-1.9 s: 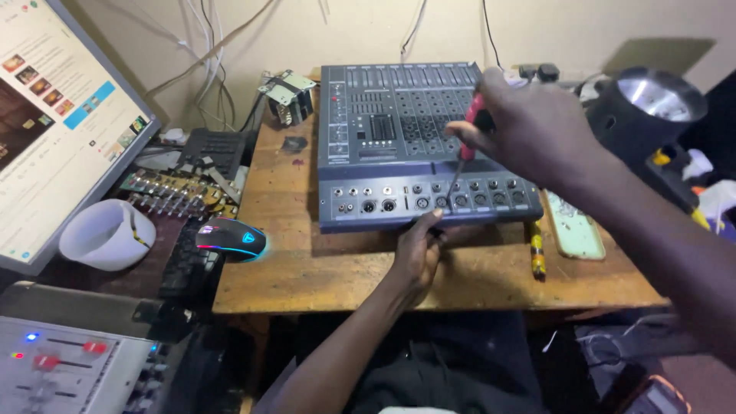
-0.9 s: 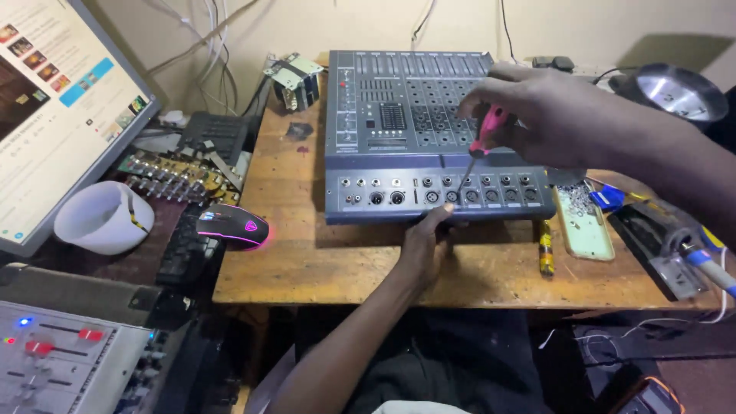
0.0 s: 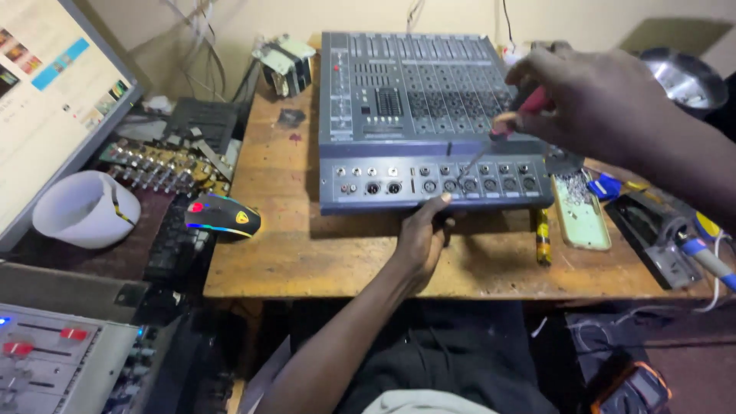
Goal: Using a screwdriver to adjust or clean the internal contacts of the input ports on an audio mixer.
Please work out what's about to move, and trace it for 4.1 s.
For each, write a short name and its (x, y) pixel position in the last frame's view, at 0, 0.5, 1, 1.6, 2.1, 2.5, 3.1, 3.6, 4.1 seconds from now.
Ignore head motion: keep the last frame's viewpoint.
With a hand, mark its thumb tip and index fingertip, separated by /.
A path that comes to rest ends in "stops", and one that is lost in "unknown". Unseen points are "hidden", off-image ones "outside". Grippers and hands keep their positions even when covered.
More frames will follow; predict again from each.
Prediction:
pink and black screwdriver: (506, 127) (482, 130) (485, 126) (490, 122) (496, 125) (484, 122) (491, 114) (504, 121) (496, 128)
right hand: (508, 125)/(511, 90) (478, 126)/(486, 91) (502, 122)/(483, 96) (535, 111)/(483, 105) (503, 131)/(490, 73) (470, 101)/(502, 87) (495, 114)/(481, 74) (506, 126)/(505, 98) (501, 130)/(498, 105)

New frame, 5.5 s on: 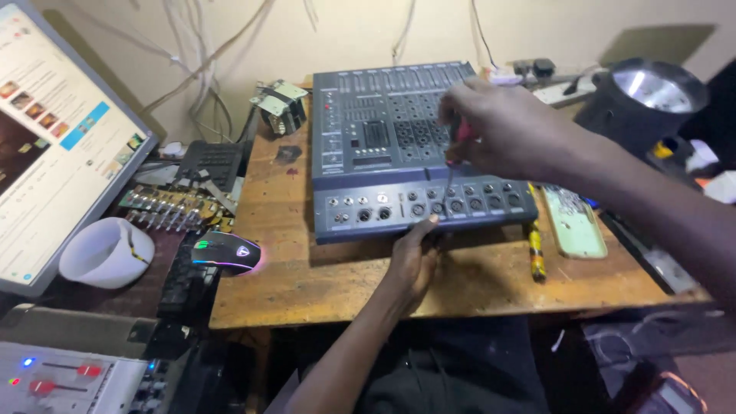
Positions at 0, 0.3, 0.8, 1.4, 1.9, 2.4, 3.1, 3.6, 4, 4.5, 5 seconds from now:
pink and black screwdriver: (457, 147) (476, 151) (701, 182) (710, 181) (709, 176) (731, 178) (618, 137) (507, 133) (450, 120) (433, 142) (403, 173)
small metal screw: hidden hidden hidden hidden hidden hidden (481, 149) (398, 153) (350, 148) (356, 183) (362, 211)
left hand: (436, 218)/(438, 214) (432, 217)/(435, 210) (433, 219)/(430, 221) (545, 189)/(567, 170) (576, 181)/(582, 178) (595, 191)/(590, 181) (470, 152)/(473, 145) (389, 158)/(393, 148) (343, 156)/(346, 146) (362, 199)/(356, 174) (370, 245)/(314, 196)
right hand: (451, 159)/(446, 130) (458, 132)/(487, 120) (716, 162)/outside (732, 165)/outside (720, 163)/outside outside (661, 114)/(696, 110) (541, 104)/(564, 102) (475, 78)/(501, 85) (443, 119)/(471, 103) (402, 159)/(416, 143)

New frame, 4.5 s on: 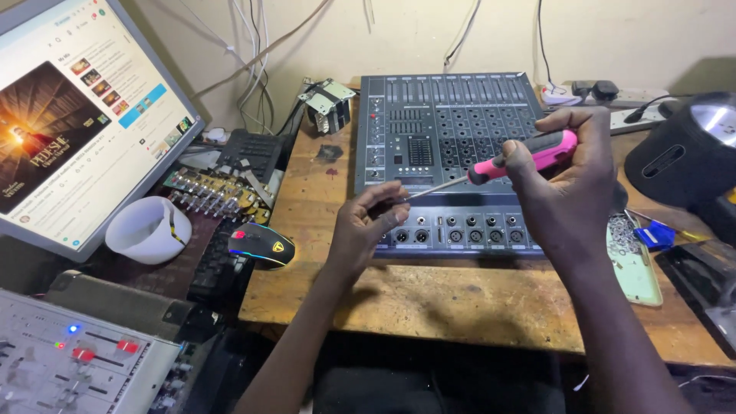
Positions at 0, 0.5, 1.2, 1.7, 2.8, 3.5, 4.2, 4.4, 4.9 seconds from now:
pink and black screwdriver: (497, 168) (455, 194) (445, 193) (429, 199) (384, 203) (387, 212) (376, 203) (381, 216) (384, 211)
small metal screw: (405, 199) (406, 228) (397, 232) (388, 240) hidden hidden hidden hidden hidden
left hand: (407, 215)/(402, 187) (405, 261)/(355, 204) (402, 257)/(363, 207) (404, 256)/(362, 207) (391, 239)/(396, 243) (405, 251)/(410, 244) (398, 242)/(400, 240) (404, 238)/(403, 234) (397, 235)/(405, 240)
right hand: (512, 145)/(547, 132) (456, 180)/(474, 164) (440, 181)/(460, 163) (418, 196)/(434, 173) (361, 214)/(379, 199) (370, 214)/(406, 198) (356, 207)/(384, 193) (373, 210)/(368, 204) (381, 216)/(364, 195)

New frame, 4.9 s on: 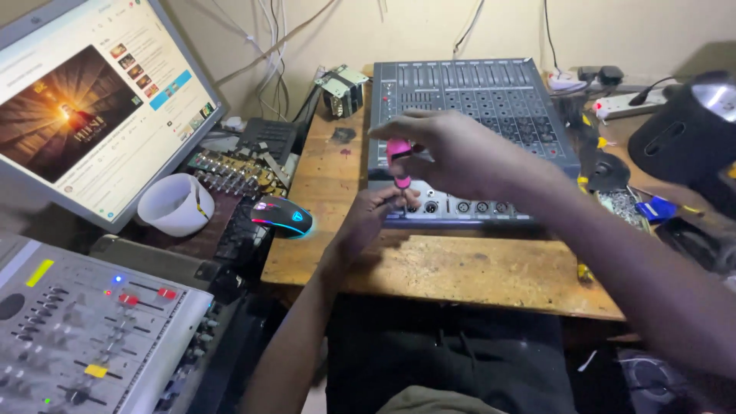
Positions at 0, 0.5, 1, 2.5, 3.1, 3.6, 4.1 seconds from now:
pink and black screwdriver: (400, 168) (415, 169) (399, 171) (617, 116) outside (735, 177) outside
left hand: (410, 199)/(418, 204) (420, 210)/(414, 201) (415, 206)/(410, 200) (571, 178)/(579, 173) (592, 190)/(598, 186) (585, 187)/(590, 181) (589, 202)/(609, 190)
right hand: (397, 171)/(382, 153) (401, 158)/(427, 151) (392, 170)/(387, 161) (592, 136)/(617, 100) outside (728, 172)/outside outside

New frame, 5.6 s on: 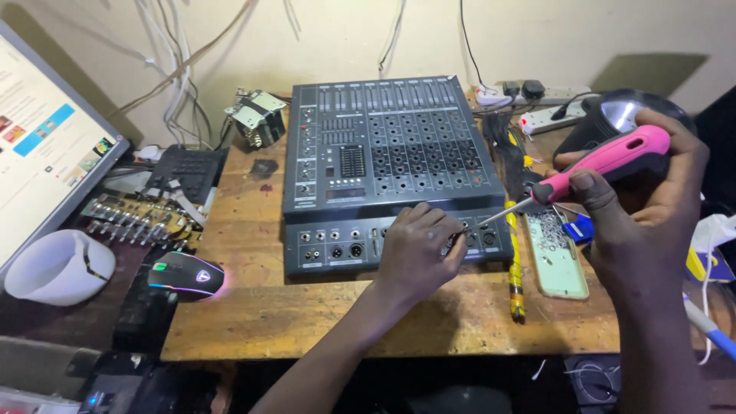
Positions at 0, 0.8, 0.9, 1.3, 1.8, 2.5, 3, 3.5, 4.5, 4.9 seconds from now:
pink and black screwdriver: (572, 182) (384, 163) (366, 164) (357, 209) (358, 205) (390, 185) (409, 175) (408, 165) (419, 162) (453, 164)
left hand: (463, 235)/(461, 231) (361, 227)/(357, 212) (346, 231)/(342, 211) (320, 261)/(332, 244) (322, 255)/(340, 237) (335, 278)/(323, 297) (343, 248)/(349, 250) (335, 236)/(350, 237) (342, 247)/(346, 249) (334, 245)/(341, 242)
right hand: (574, 169)/(636, 123) (379, 176)/(401, 104) (360, 175)/(380, 104) (358, 219)/(362, 165) (359, 215)/(364, 160) (384, 190)/(406, 139) (406, 179)/(437, 125) (407, 170)/(434, 117) (422, 163)/(451, 116) (473, 145)/(506, 122)

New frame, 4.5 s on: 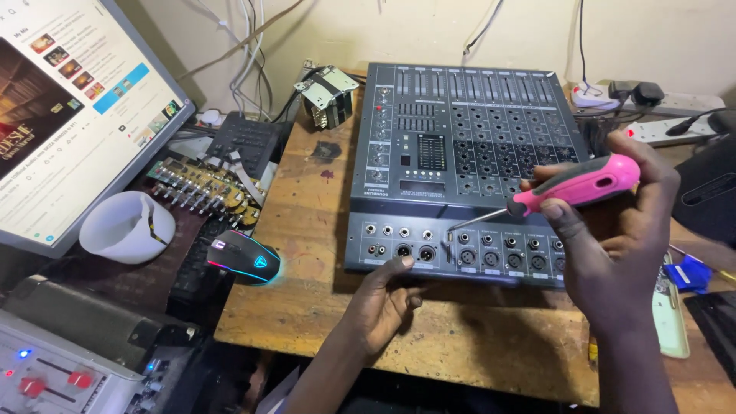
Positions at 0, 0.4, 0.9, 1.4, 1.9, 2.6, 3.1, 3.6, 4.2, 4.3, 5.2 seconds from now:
pink and black screwdriver: (546, 197) (565, 191) (557, 192) (550, 199) (550, 199) (526, 196) (486, 202) (441, 231) (438, 263) (434, 271) (424, 272)
left hand: (414, 263)/(413, 262) (406, 261)/(410, 255) (412, 252)/(417, 248) (413, 261)/(413, 257) (411, 264)/(405, 260) (414, 274)/(409, 269) (414, 275)/(410, 271) (416, 289)/(412, 293) (411, 291)/(415, 273) (411, 288)/(410, 280) (411, 291)/(415, 278)
right hand: (550, 199)/(607, 146) (606, 177)/(647, 148) (594, 178)/(628, 155) (588, 190)/(619, 166) (584, 190)/(616, 162) (553, 188)/(584, 146) (493, 211)/(523, 147) (460, 255)/(431, 197) (427, 258)/(451, 228) (446, 309)/(437, 244) (426, 302)/(414, 216)

